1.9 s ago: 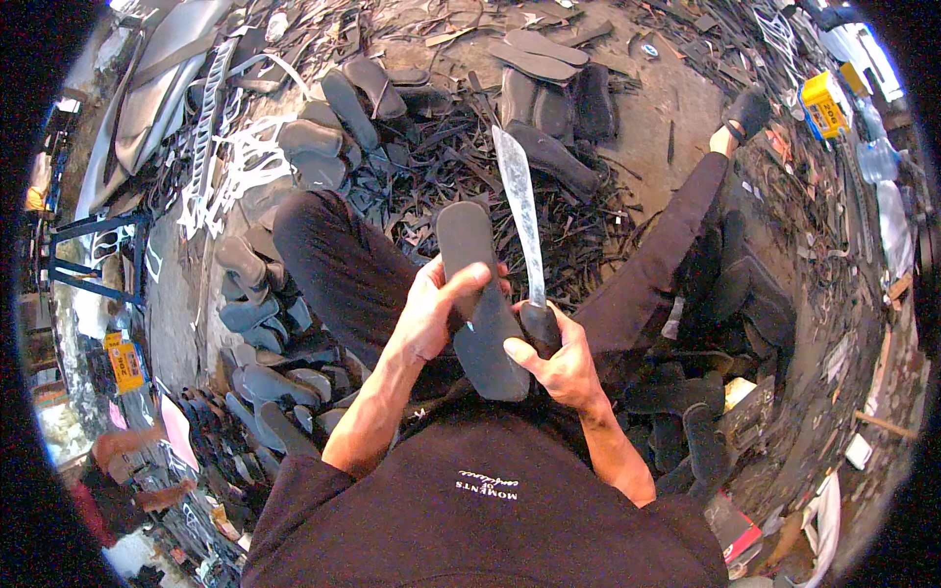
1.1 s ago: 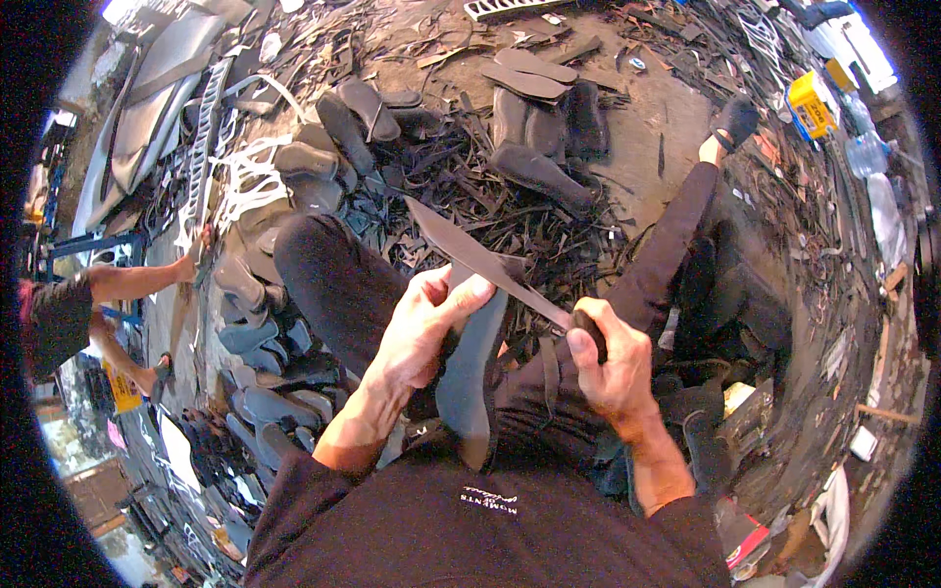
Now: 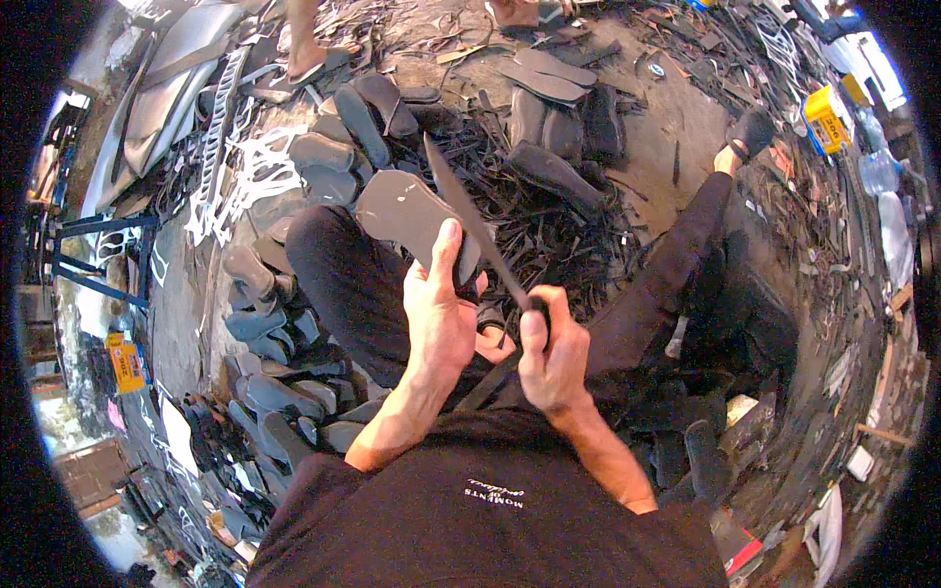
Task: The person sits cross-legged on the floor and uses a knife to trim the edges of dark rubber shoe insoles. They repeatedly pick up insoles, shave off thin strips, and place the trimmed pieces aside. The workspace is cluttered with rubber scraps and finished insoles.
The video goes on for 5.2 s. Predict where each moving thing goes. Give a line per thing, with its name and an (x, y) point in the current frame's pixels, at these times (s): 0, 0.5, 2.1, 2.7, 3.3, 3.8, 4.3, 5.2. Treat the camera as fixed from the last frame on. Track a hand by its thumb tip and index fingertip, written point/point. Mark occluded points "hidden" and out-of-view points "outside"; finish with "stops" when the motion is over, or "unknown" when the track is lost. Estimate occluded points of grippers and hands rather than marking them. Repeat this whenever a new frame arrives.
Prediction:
long knife with black handle: (482, 238) (470, 285) (550, 248) (539, 290) (567, 222) (489, 307) (519, 222) (597, 191)
dark rubber insole: (418, 228) (419, 255) (482, 308) (457, 307) (361, 158) (386, 236) (446, 336) (269, 194)
left hand: (441, 232)/(454, 229) (448, 279)/(457, 280) (475, 232)/(486, 239) (494, 288)/(489, 273) (368, 212)/(363, 210) (408, 246)/(415, 249) (451, 292)/(440, 260) (289, 223)/(297, 216)
right hand: (523, 309)/(530, 298) (520, 330)/(529, 336) (549, 317)/(541, 319) (582, 318)/(573, 331) (589, 277)/(563, 308) (522, 357)/(527, 356) (536, 265)/(492, 293) (569, 232)/(571, 223)

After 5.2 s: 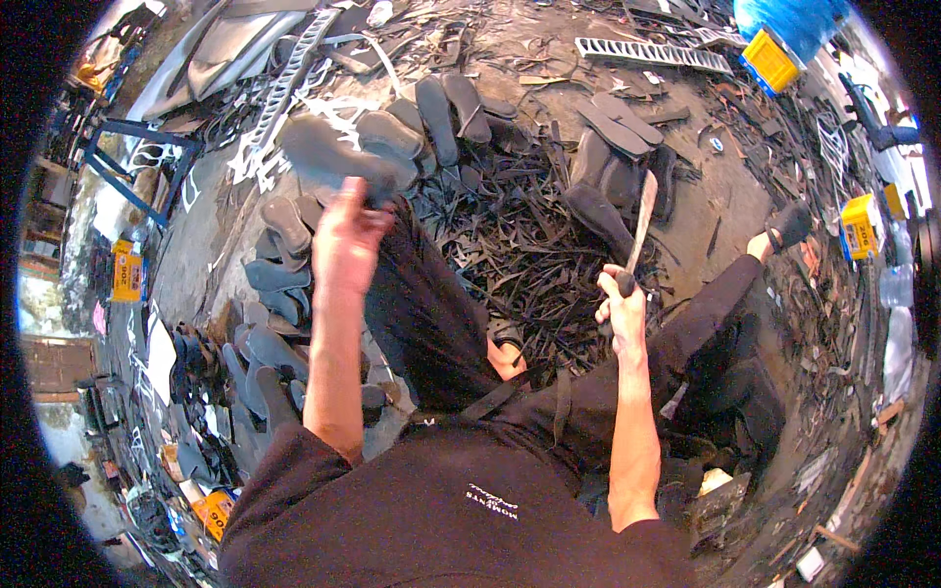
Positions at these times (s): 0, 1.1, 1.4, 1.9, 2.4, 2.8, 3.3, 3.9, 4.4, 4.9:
long knife with black handle: (638, 243) (642, 269) (651, 259) (550, 288) (547, 199) (628, 196) (557, 292) (601, 246) (593, 313) (620, 253)
dark rubber insole: (600, 219) (557, 246) (507, 208) (542, 240) (535, 249) (551, 281) (510, 289) (510, 355) (510, 312) (444, 146)
left hand: (347, 191)/(355, 187) (541, 236)/(527, 220) (491, 201)/(482, 202) (538, 228)/(537, 227) (539, 238)/(531, 246) (548, 281)/(539, 275) (510, 201)/(519, 215) (570, 322)/(560, 316) (546, 334)/(543, 309) (451, 203)/(451, 197)
right hand: (603, 274)/(605, 267) (603, 326)/(614, 310) (633, 317)/(629, 316) (573, 335)/(578, 333) (573, 251)/(586, 252) (575, 263)/(577, 257) (563, 348)/(562, 351) (605, 275)/(595, 296) (620, 344)/(621, 362) (631, 301)/(601, 330)

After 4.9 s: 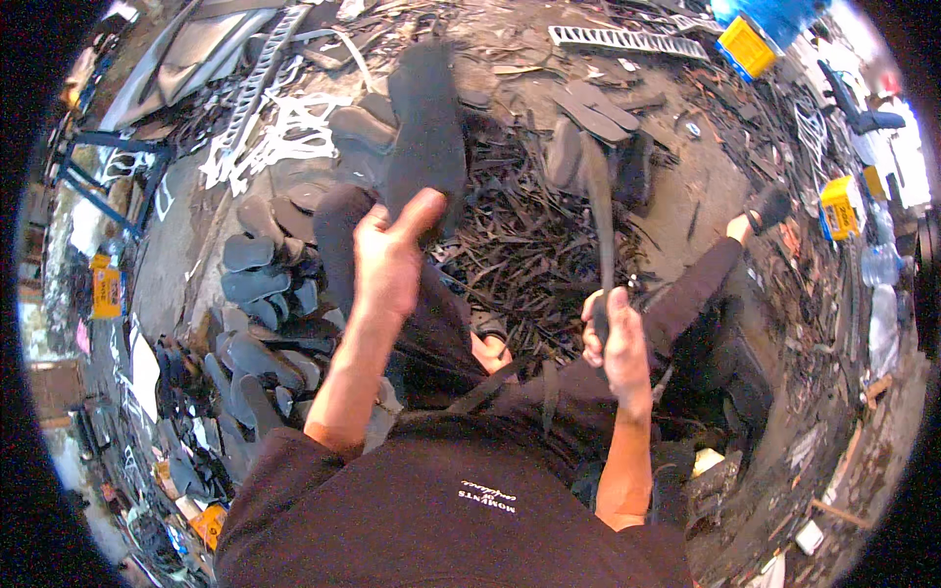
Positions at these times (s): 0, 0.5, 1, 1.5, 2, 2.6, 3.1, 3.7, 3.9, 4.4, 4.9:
long knife with black handle: (604, 243) (508, 306) (436, 249) (510, 242) (535, 306) (557, 264) (501, 292) (579, 218) (610, 231) (632, 184) (637, 171)
dark rubber insole: (425, 140) (423, 231) (408, 269) (463, 323) (469, 361) (431, 219) (436, 247) (515, 267) (526, 273) (238, 229) hidden
dark rubber insole: (563, 153) (563, 153) (563, 153) (563, 153) (563, 153) (563, 153) (563, 153) (563, 153) (563, 153) (563, 153) (583, 146)
left hand: (433, 197)/(432, 191) (452, 242)/(456, 239) (430, 308)/(435, 294) (454, 285)/(468, 285) (498, 299)/(512, 303) (470, 240)/(474, 241) (465, 269)/(475, 268) (485, 334)/(461, 302) (513, 354)/(485, 304) (251, 251)/(262, 247) (383, 237)/(372, 220)
right hand: (617, 290)/(588, 319) (536, 362)/(538, 370) (459, 269)/(468, 289) (487, 335)/(496, 317) (565, 359)/(571, 356) (572, 303)/(558, 316) (529, 343)/(536, 346) (539, 283)/(523, 278) (560, 262)/(552, 270) (591, 200)/(602, 209) (598, 184)/(604, 195)

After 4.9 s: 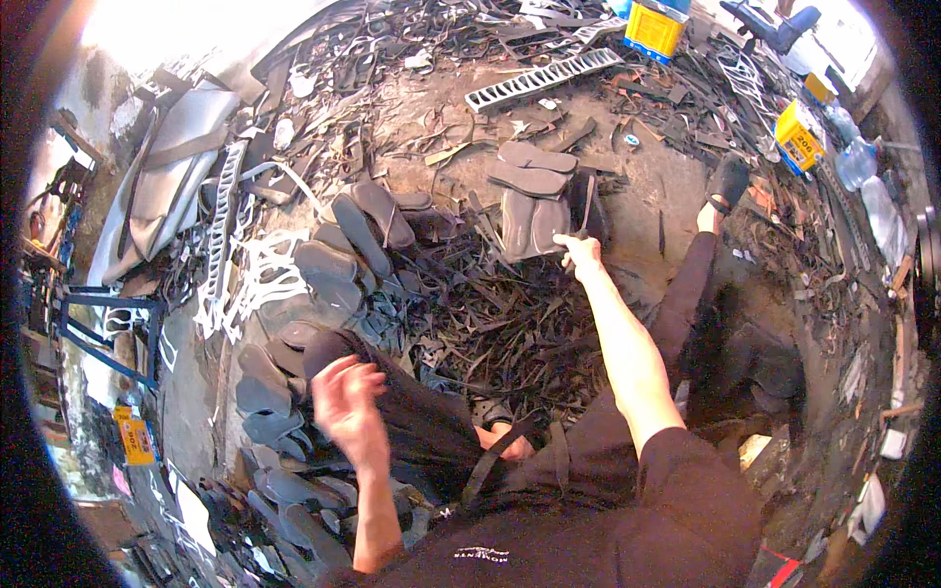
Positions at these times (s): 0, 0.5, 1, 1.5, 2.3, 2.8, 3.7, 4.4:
long knife with black handle: (587, 210) (567, 322) (524, 407) (456, 357) (479, 314) (501, 413) (518, 297) (481, 402)
dark rubber insole: (516, 223) (436, 327) (390, 372) (388, 394) (411, 409) (420, 487) (383, 342) (393, 395)
dark rubber insole: (548, 225) (477, 311) (407, 351) (411, 377) (508, 373) stops
left hand: (363, 373)/(350, 359) (469, 326)/(467, 320) (415, 357)/(390, 354) (430, 378)/(400, 363) (447, 398)/(435, 382) (435, 383)/(457, 386) (416, 355)/(418, 346) (442, 388)/(453, 380)
right hand: (555, 238)/(565, 245) (547, 393)/(549, 386) (551, 463)/(559, 446) (489, 414)/(494, 397) (476, 390)/(473, 377) (529, 446)/(541, 427) (552, 350)/(539, 379) (508, 430)/(520, 432)

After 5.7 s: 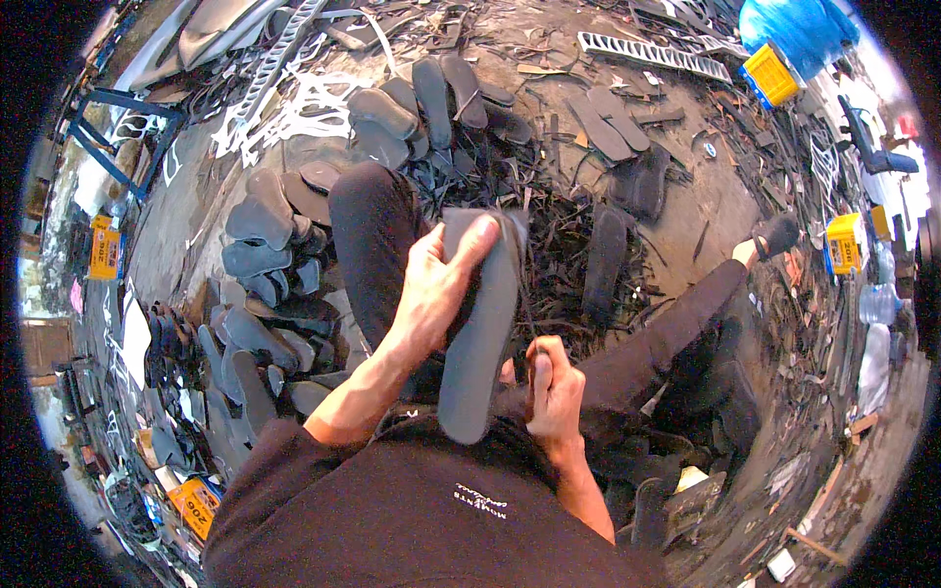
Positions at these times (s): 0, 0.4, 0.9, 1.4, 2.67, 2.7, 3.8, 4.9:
long knife with black handle: (526, 301) (527, 283) (601, 270) (516, 313) (616, 249) (614, 250) (638, 230) (545, 311)
dark rubber insole: (479, 323) (446, 321) (475, 285) (439, 214) (290, 191) (272, 197) (243, 337) hidden
dark rubber insole: (606, 262) (606, 262) (606, 262) (606, 262) (607, 252) (605, 253) (608, 217) (520, 235)
left hand: (491, 230)/(495, 239) (503, 285)/(492, 273) (491, 247)/(485, 244) (466, 238)/(462, 234) (304, 221)/(303, 219) (289, 222)/(290, 221) (247, 337)/(249, 347) (512, 243)/(522, 235)
right hand: (535, 346)/(529, 351) (563, 339)/(557, 361) (612, 315)/(575, 346) (530, 358)/(527, 366) (579, 281)/(615, 268) (578, 285)/(617, 269) (573, 278)/(624, 269) (561, 355)/(553, 359)

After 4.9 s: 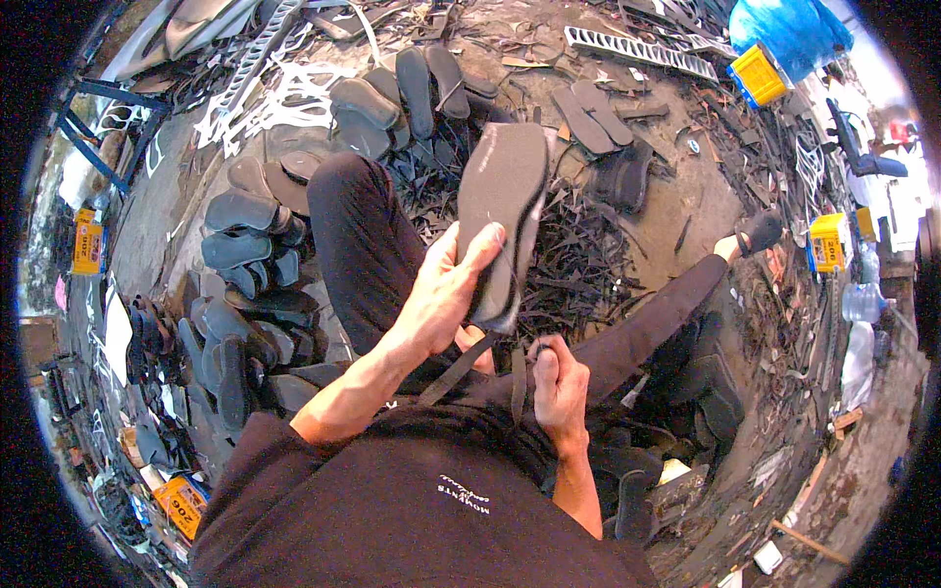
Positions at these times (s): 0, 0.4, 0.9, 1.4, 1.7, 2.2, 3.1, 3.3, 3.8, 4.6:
long knife with black handle: (526, 301) (607, 189) (610, 231) (529, 288) (621, 223) (525, 265) (513, 294) (506, 301) (436, 205) (517, 290)
dark rubber insole: (503, 220) (538, 285) (490, 287) (487, 296) (480, 313) (464, 349) (443, 204) (437, 213) (414, 231) (465, 320)
left hand: (495, 231)/(505, 224) (532, 295)/(539, 280) (507, 206)/(494, 205) (509, 189)/(512, 210) (540, 293)/(536, 274) (539, 356)/(530, 329) (457, 217)/(463, 215) (450, 233)/(460, 232) (415, 270)/(427, 269) (474, 240)/(490, 260)
right hand: (543, 347)/(534, 350) (587, 231)/(569, 245) (550, 290)/(555, 291) (544, 339)/(535, 342) (615, 276)/(575, 297) (578, 325)/(571, 348) (534, 335)/(527, 352) (527, 355)/(525, 365) (460, 230)/(459, 250) (538, 344)/(535, 340)

